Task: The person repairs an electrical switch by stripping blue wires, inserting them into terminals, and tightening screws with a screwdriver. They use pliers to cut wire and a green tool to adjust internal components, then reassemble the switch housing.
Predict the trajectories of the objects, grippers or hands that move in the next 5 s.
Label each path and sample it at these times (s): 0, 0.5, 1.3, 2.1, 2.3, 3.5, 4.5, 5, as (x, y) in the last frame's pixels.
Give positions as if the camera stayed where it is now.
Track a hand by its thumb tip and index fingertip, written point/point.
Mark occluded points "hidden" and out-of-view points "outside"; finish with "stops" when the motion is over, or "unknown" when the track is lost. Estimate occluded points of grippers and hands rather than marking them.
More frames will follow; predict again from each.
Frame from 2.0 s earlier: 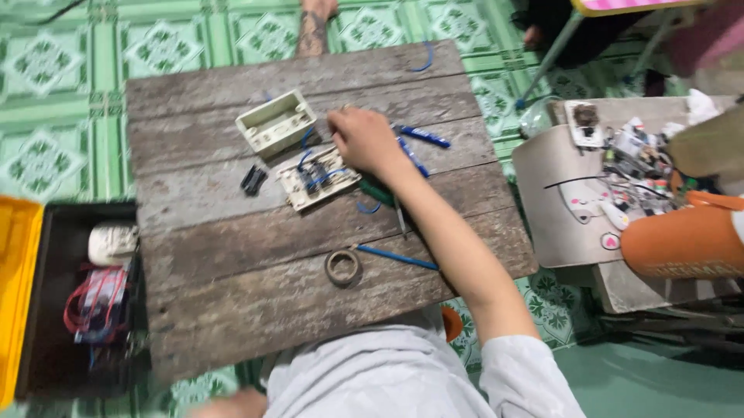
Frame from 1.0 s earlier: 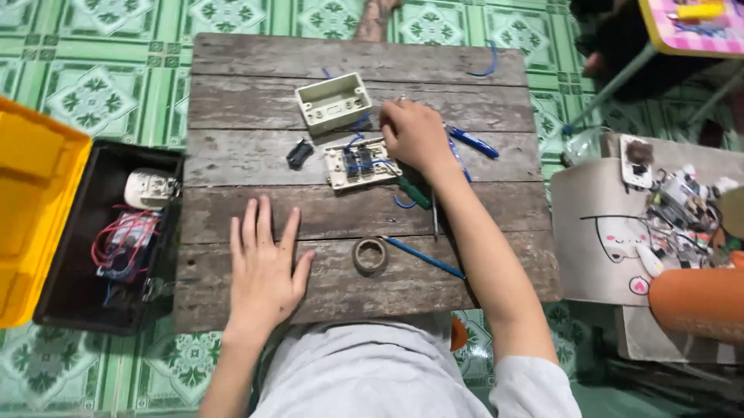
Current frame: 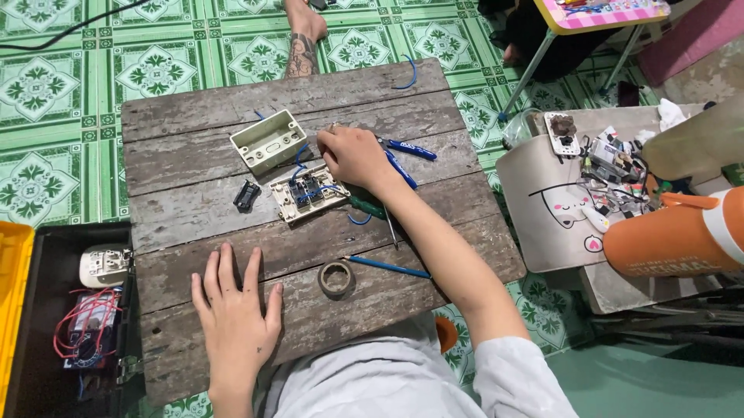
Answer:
white switch plate with blue wires: (309, 192) (309, 192) (297, 199) (307, 197) (294, 202) (287, 201) stops
left hand: (278, 288)/(253, 250) (280, 286)/(254, 248) (317, 198)/(313, 196) (311, 194)/(313, 194) stops
right hand: (327, 149)/(327, 145) (325, 146)/(325, 143) (353, 206)/(354, 193) (347, 195)/(344, 190) (348, 204)/(344, 196) stops

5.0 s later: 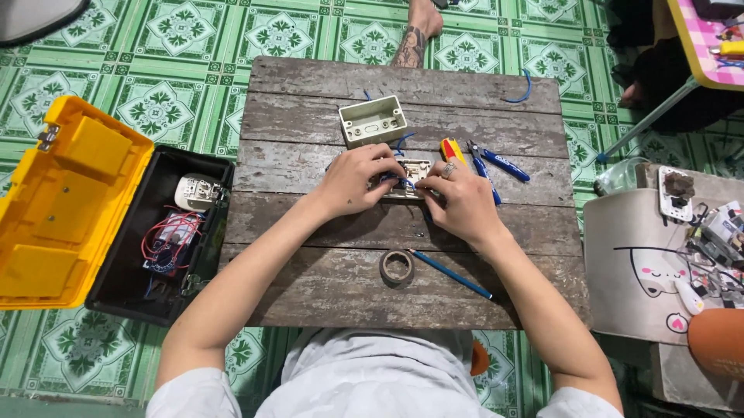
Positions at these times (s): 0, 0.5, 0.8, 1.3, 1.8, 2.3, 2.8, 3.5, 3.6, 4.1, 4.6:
right hand: (424, 192)/(421, 188) (424, 192)/(421, 188) (425, 192)/(421, 187) (424, 192)/(421, 186) (435, 184)/(434, 179) (410, 182)/(406, 178) (407, 176)/(401, 166) (409, 183)/(404, 182) (408, 184)/(403, 184) (405, 188)/(402, 185) (445, 176)/(432, 165)

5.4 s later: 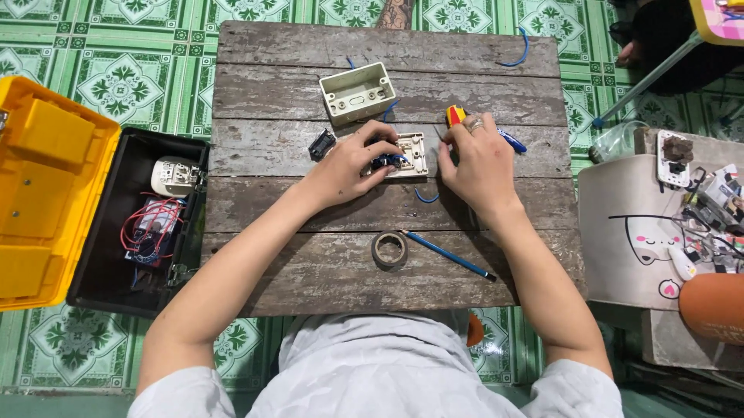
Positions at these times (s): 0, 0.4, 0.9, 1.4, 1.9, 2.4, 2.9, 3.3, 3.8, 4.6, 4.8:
small green screwdriver: (451, 151) (438, 161) (431, 167) (428, 165) hidden hidden hidden hidden hidden (426, 168) (426, 171)
left hand: (391, 165)/(396, 155) (389, 169)/(392, 156) (389, 169)/(392, 158) (388, 170)/(390, 158) (387, 169)/(393, 155) (386, 166)/(391, 154) (394, 177)/(403, 146) stops
right hand: (443, 148)/(448, 144) (428, 166)/(429, 160) (421, 169)/(421, 162) (420, 170)/(420, 163) (412, 162)/(418, 161) (408, 157)/(412, 159) (406, 157)/(411, 159) (405, 160)/(410, 162) (406, 167)/(408, 164) (412, 172)/(411, 163) (424, 176)/(412, 166)

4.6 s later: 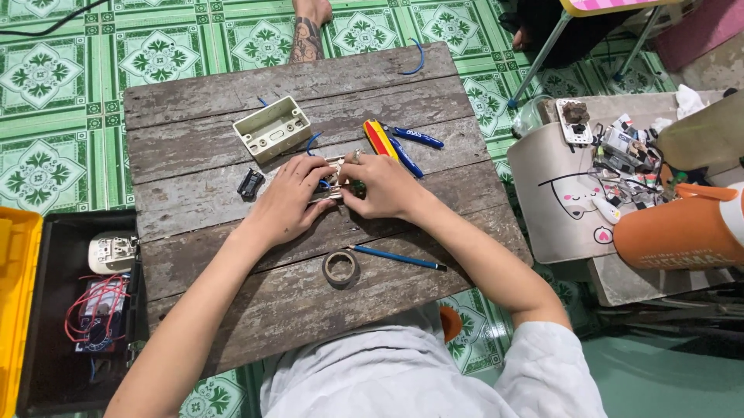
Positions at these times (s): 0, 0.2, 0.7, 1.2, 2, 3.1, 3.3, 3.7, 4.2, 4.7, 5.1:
small green screwdriver: (355, 187) (353, 190) hidden hidden hidden hidden hidden (365, 162) (349, 214) stops
yellow and red screwdriver: (379, 140) (379, 140) (379, 140) (379, 140) (379, 140) (379, 140) (379, 140) (379, 140) (382, 147) (368, 116) (370, 140)
left hand: (332, 200)/(332, 171) (331, 200)/(331, 171) (333, 202)/(331, 174) (334, 201)/(331, 174) (335, 201)/(332, 173) (335, 199)/(332, 171) (332, 200)/(331, 169) (331, 198)/(328, 166) (322, 191)/(317, 186) (325, 206)/(326, 185) (333, 208)/(329, 195)
right hand: (345, 193)/(343, 185) (357, 194)/(344, 187) (347, 187)/(342, 190) (356, 189)/(345, 187) (353, 190)/(344, 185) (354, 186)/(346, 185) (350, 187)/(343, 184) (372, 166)/(373, 158) (385, 171)/(396, 147) (373, 143)/(375, 97) (349, 170)/(365, 128)

